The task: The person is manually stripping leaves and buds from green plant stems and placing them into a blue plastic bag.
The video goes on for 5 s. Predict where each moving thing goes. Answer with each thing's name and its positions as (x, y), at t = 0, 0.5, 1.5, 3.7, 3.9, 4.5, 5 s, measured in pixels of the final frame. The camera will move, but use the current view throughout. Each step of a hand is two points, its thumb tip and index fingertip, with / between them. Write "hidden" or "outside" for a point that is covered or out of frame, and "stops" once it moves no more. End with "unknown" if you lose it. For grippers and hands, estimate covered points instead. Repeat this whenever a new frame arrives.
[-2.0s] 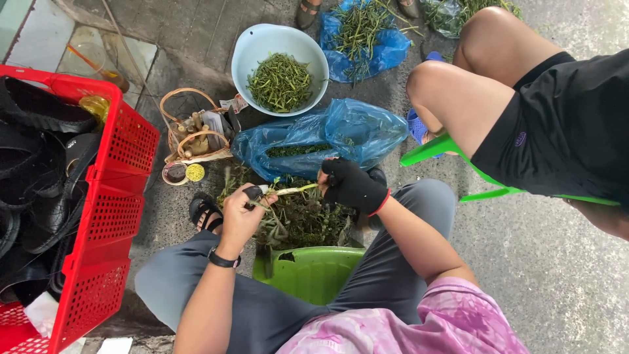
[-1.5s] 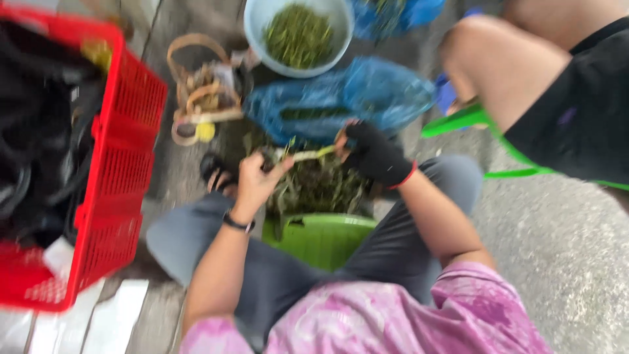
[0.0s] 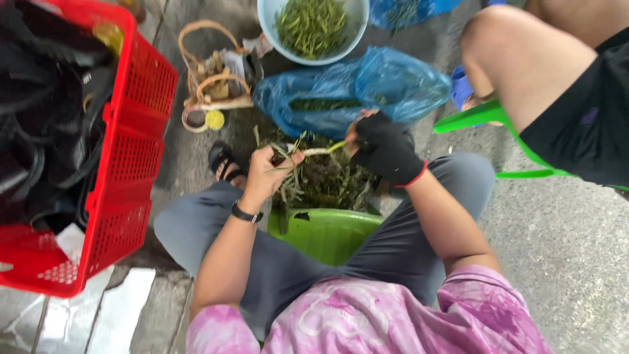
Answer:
leafy green plant stem: (300, 153) (303, 156) (277, 131) (341, 127) (311, 133) (315, 143) (317, 151)
left hand: (303, 153)/(283, 170) (300, 157)/(282, 172) (282, 131)/(275, 133) (344, 142)/(353, 143) (303, 145)/(307, 138) (322, 155)/(313, 134) (313, 160)/(304, 155)
right hand: (341, 148)/(344, 140) (343, 144)/(342, 137) (338, 161)/(327, 147) unknown

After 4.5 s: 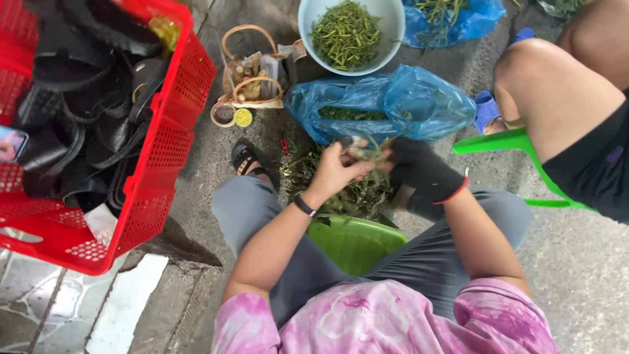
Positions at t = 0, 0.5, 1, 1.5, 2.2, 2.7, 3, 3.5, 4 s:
leafy green plant stem: (366, 153) (370, 161) (348, 146) (364, 156) (353, 150) (357, 148) (343, 135) (365, 147) (367, 136)
left hand: (372, 165)/(364, 145) (364, 170)/(355, 163) (336, 159)/(329, 156) (362, 165)/(347, 162) (343, 160)/(335, 149) (350, 159)/(342, 149) (340, 148)/(329, 146) (361, 162)/(349, 134) (354, 158)/(341, 155)
right hand: (385, 169)/(381, 150) (387, 160)/(387, 153) (413, 139)/(415, 132) (379, 163)/(385, 156) (391, 147)/(390, 139) (404, 133)/(410, 129) (388, 164)/(390, 160) (388, 141)/(394, 125) (427, 116)/(431, 114)

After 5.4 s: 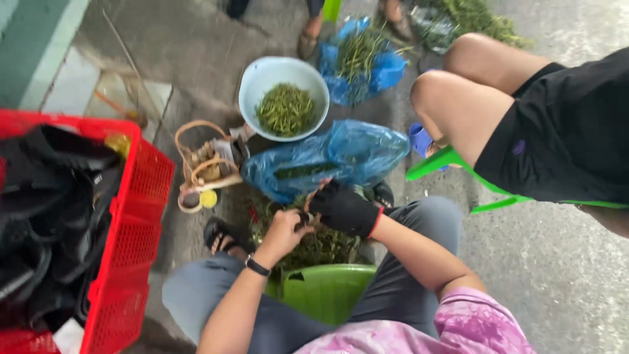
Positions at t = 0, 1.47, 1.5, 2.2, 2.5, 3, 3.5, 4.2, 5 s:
leafy green plant stem: (307, 216) (307, 224) (304, 223) (298, 217) (299, 217) (298, 220) (286, 214) (305, 222) (289, 209)
left hand: (311, 228)/(304, 229) (305, 229)/(301, 220) (305, 231)/(301, 223) (289, 226)/(286, 220) (295, 225)/(290, 220) (294, 227)/(287, 221) (286, 220)/(280, 217) (304, 226)/(297, 219) (289, 213)/(282, 208)
right hand: (314, 217)/(310, 206) (309, 227)/(314, 222) (309, 229)/(313, 224) (322, 208)/(324, 198) (320, 201)/(321, 200) (347, 198)/(343, 186) (337, 198)/(329, 190) (307, 225)/(304, 218) (301, 186)/(300, 155)

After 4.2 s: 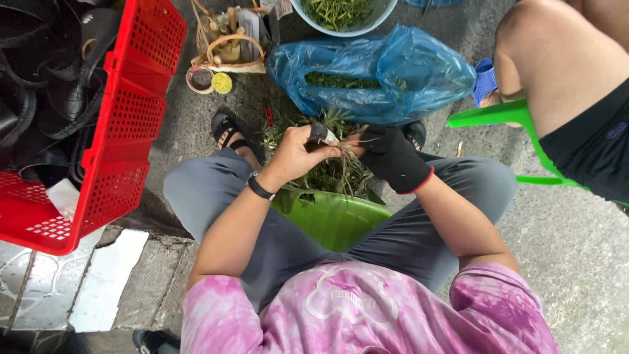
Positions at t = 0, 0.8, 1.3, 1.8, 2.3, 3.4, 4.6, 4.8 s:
leafy green plant stem: (342, 147) (328, 126) (338, 137) (347, 129) (329, 134) (330, 143) (325, 142) (325, 140)
left hand: (341, 151)/(336, 140) (328, 131)/(320, 121) (323, 119)/(315, 101) (348, 139)/(331, 135) (337, 143)/(329, 140) (338, 150)/(333, 148) (336, 142)/(327, 141) (335, 141)/(326, 141)
right hand: (342, 149)/(342, 141) (355, 101)/(366, 58) (358, 140)/(361, 123) (381, 125)/(385, 111) (374, 127)/(373, 127) (349, 147)/(353, 147) (356, 141)/(362, 138) (362, 136)/(361, 134)

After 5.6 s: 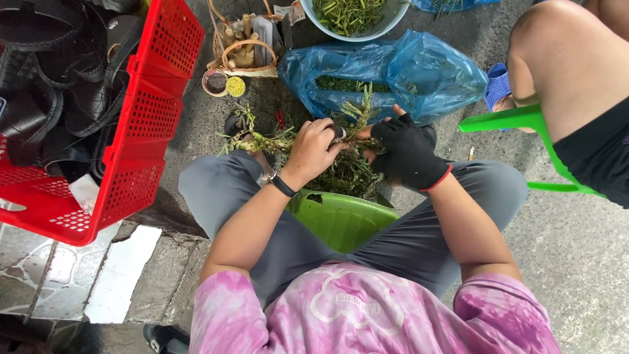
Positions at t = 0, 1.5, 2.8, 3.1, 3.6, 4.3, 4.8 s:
leafy green plant stem: (334, 143) (337, 145) (334, 119) (328, 108) (309, 89) (344, 123) (338, 136)
left hand: (341, 143)/(334, 140) (337, 154)/(335, 146) (336, 126)/(324, 117) (334, 118)/(319, 125) (315, 101)/(302, 111) (343, 137)/(334, 136) (334, 144)/(331, 136)
right hand: (365, 149)/(361, 135) (363, 148)/(367, 137) (375, 115)/(372, 116) (367, 116)/(366, 116) (367, 114)/(366, 108) (350, 136)/(349, 134) (378, 151)/(370, 151)

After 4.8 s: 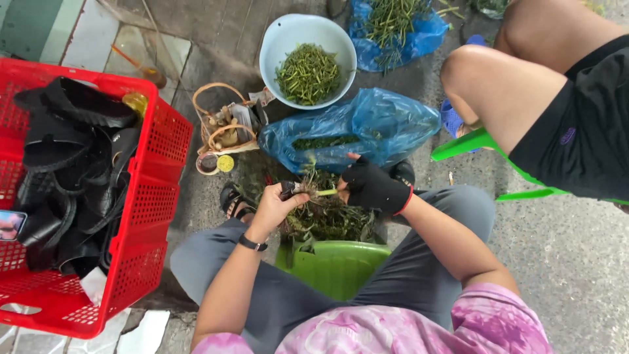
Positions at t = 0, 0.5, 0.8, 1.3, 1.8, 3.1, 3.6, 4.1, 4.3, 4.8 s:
leafy green plant stem: (310, 190) (313, 192) (316, 194) (312, 188) (309, 180) (314, 172) (311, 171) (275, 168) (294, 160) (335, 172)
left hand: (310, 197)/(307, 190) (316, 200)/(310, 191) (324, 199)/(320, 197) (313, 195)/(305, 188) (310, 185)/(299, 181) (315, 178)/(305, 172) (314, 178)/(306, 172) (277, 164)/(276, 159) (300, 170)/(289, 152) (303, 172)/(288, 152)
right hand: (341, 196)/(337, 197) (335, 205)/(333, 193) (326, 204)/(329, 196) (342, 192)/(341, 180) (346, 184)/(342, 181) (332, 168)/(324, 164) (332, 168)/(333, 160) (343, 88)/(337, 73) (327, 123)/(325, 124) (348, 156)/(349, 156)

